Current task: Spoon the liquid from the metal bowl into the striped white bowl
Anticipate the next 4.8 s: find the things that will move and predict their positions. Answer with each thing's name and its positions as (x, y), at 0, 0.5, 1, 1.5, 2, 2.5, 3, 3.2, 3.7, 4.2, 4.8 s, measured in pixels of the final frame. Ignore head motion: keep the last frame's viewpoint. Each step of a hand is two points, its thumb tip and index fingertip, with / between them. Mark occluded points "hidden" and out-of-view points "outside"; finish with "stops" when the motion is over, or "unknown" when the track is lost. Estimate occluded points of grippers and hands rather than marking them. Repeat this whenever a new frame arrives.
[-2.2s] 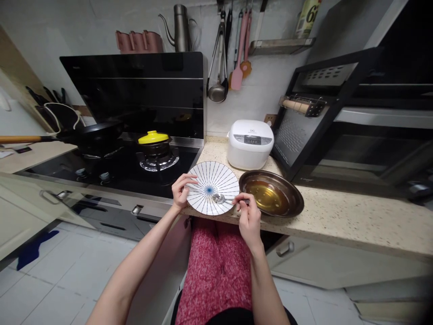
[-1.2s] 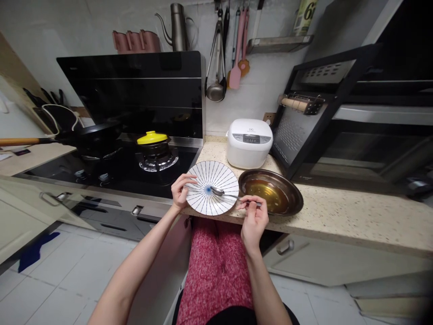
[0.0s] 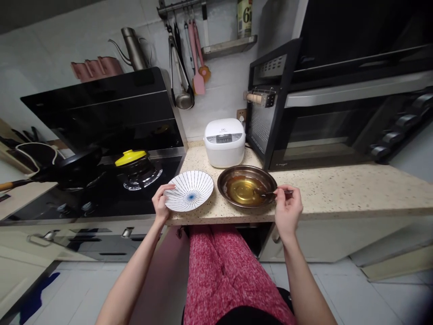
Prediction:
white bowl with blue stripes: (189, 190) (188, 191) (189, 190) (186, 192) (180, 200) (180, 213) (197, 230) (201, 236) (218, 231) (242, 206) (246, 187)
metal bowl: (247, 188) (247, 188) (245, 186) (241, 181) (233, 179) (226, 179) (209, 180) (200, 182) (195, 184) stops
metal spoon: (269, 193) (269, 187) (262, 184) (254, 178) (245, 174) (239, 175) (223, 176) (212, 179) (206, 178) (202, 176) (201, 180)
left hand: (167, 198)/(175, 190) (167, 196)/(164, 181) (171, 200)/(175, 191) (170, 201)/(174, 193) (161, 209)/(167, 202) (158, 222)/(166, 211) (171, 235)/(178, 222) (175, 239)/(182, 226) (190, 233)/(196, 220) (220, 213)/(222, 201) (230, 197)/(226, 187)
right hand: (281, 189)/(279, 190) (281, 183)/(276, 184) (276, 177)/(272, 181) (266, 169)/(262, 174) (255, 166)/(252, 170) (249, 167)/(246, 170) (231, 169)/(227, 171) (221, 170)/(217, 173) (212, 172)/(209, 174) (201, 169)/(201, 173) (203, 173)/(200, 177)

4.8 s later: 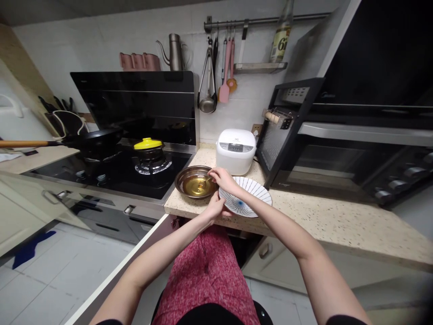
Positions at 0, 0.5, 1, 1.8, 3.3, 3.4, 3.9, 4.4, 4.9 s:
metal spoon: (206, 179) (198, 185) (197, 191) (201, 200) (203, 195) (204, 194) (212, 188) (234, 195) (234, 193)
left hand: (229, 201)/(227, 191) (205, 195)/(207, 202) (184, 183)/(184, 183) (179, 194)/(179, 191) (178, 183)/(185, 181) stops
right hand: (210, 173)/(206, 176) (202, 180)/(200, 185) (197, 190)/(192, 192) (210, 197)/(206, 199) (219, 198)/(213, 203) (221, 197)/(214, 202) (230, 197)/(223, 200) (247, 206)/(239, 207) (242, 209)/(236, 208)

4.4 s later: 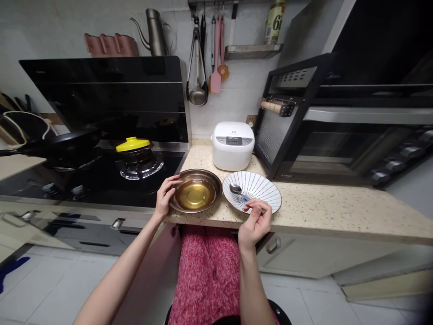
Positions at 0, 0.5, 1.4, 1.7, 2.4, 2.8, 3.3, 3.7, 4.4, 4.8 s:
metal spoon: (243, 195) (243, 193) (249, 194) (243, 193) (209, 201) stops
right hand: (260, 206)/(251, 208) (255, 210)/(247, 209) (254, 208)/(247, 205) (261, 213)/(253, 212) (223, 205)/(216, 208) (219, 203)/(213, 207) (218, 201)/(213, 205) (218, 202)/(212, 207) (219, 203)/(212, 207) (222, 204)/(215, 208)

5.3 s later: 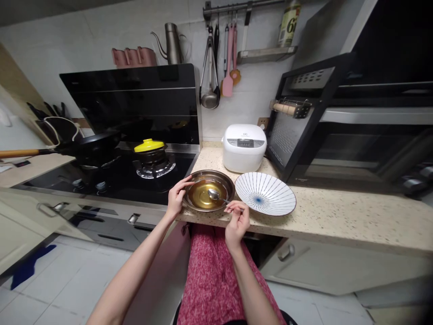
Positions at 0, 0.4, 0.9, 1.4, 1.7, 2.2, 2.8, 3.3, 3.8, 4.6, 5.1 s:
metal spoon: (221, 200) (227, 197) (236, 192) (254, 194) (254, 195) (248, 195) (221, 201) (220, 201) (222, 198) (249, 194) (257, 195)
right hand: (239, 206)/(230, 210) (245, 204)/(237, 207) (257, 200)/(248, 203) (272, 204)/(264, 205) (266, 209)/(257, 207) (267, 213)/(259, 213) (232, 208)/(225, 211) (235, 205)/(228, 209) (239, 206)/(233, 210) (267, 210)/(260, 210) (267, 214)/(259, 210)

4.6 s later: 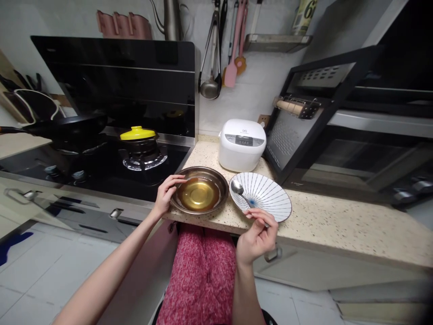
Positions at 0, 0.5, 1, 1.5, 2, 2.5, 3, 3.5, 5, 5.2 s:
metal spoon: (244, 198) (252, 200) (238, 200) (217, 203) (213, 202) (219, 200) (237, 199) (248, 199) (214, 202) (214, 203)
right hand: (262, 218)/(254, 217) (261, 222)/(252, 216) (258, 224)/(249, 223) (227, 213)/(219, 214) (226, 209)/(219, 211) (236, 212)/(228, 214) (257, 220)/(248, 220) (260, 221)/(251, 216) (225, 211)/(217, 212) (223, 210)/(216, 211)

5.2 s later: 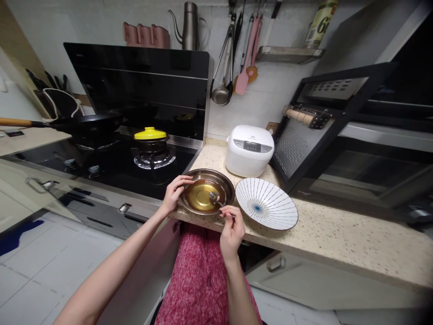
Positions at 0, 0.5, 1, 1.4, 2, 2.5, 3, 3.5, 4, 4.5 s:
metal spoon: (220, 205) (220, 203) (229, 204) (238, 205) (254, 206) (254, 204) (225, 205) (220, 205) (219, 204) (229, 203)
right hand: (229, 212)/(222, 213) (236, 213)/(227, 215) (246, 219)/(238, 220) (258, 224)/(249, 224) (265, 226)/(257, 221) (263, 229)/(255, 222) (237, 218)/(228, 217) (229, 213)/(222, 214) (236, 212)/(228, 213) (249, 218)/(241, 218)

